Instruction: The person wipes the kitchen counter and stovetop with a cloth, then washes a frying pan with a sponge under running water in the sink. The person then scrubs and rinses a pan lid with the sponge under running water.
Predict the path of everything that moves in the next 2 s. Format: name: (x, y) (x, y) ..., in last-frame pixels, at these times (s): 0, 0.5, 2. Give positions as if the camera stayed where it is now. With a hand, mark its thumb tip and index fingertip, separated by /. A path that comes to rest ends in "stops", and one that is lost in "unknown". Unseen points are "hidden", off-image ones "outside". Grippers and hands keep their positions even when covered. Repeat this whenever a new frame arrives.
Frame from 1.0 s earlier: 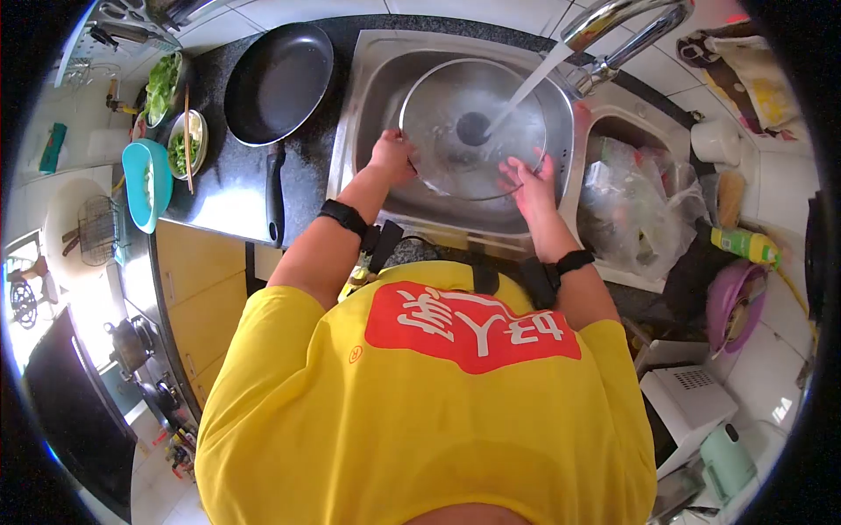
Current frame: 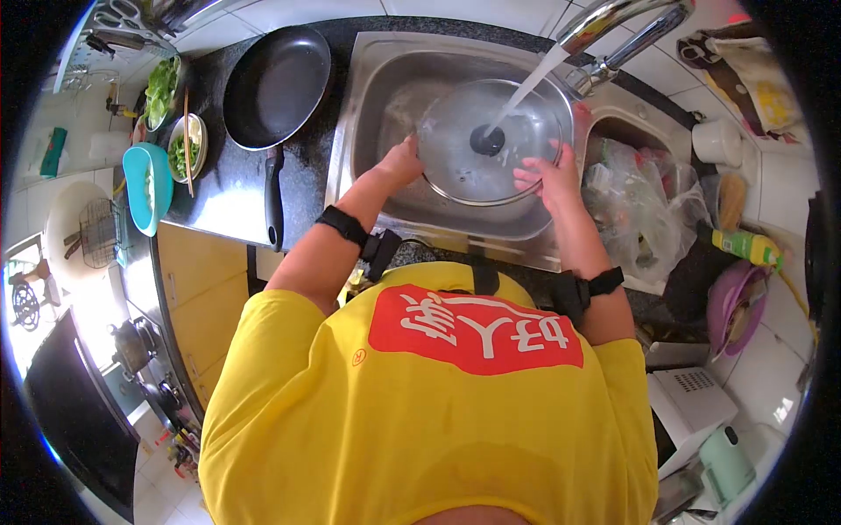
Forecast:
glass pan lid with black knob: (488, 140) (480, 151) (464, 142)
left hand: (423, 168)/(421, 151) (451, 178)/(445, 167) (403, 128)/(408, 133)
right hand: (536, 159)/(552, 141) (538, 133)/(534, 135) (472, 144)/(480, 122)

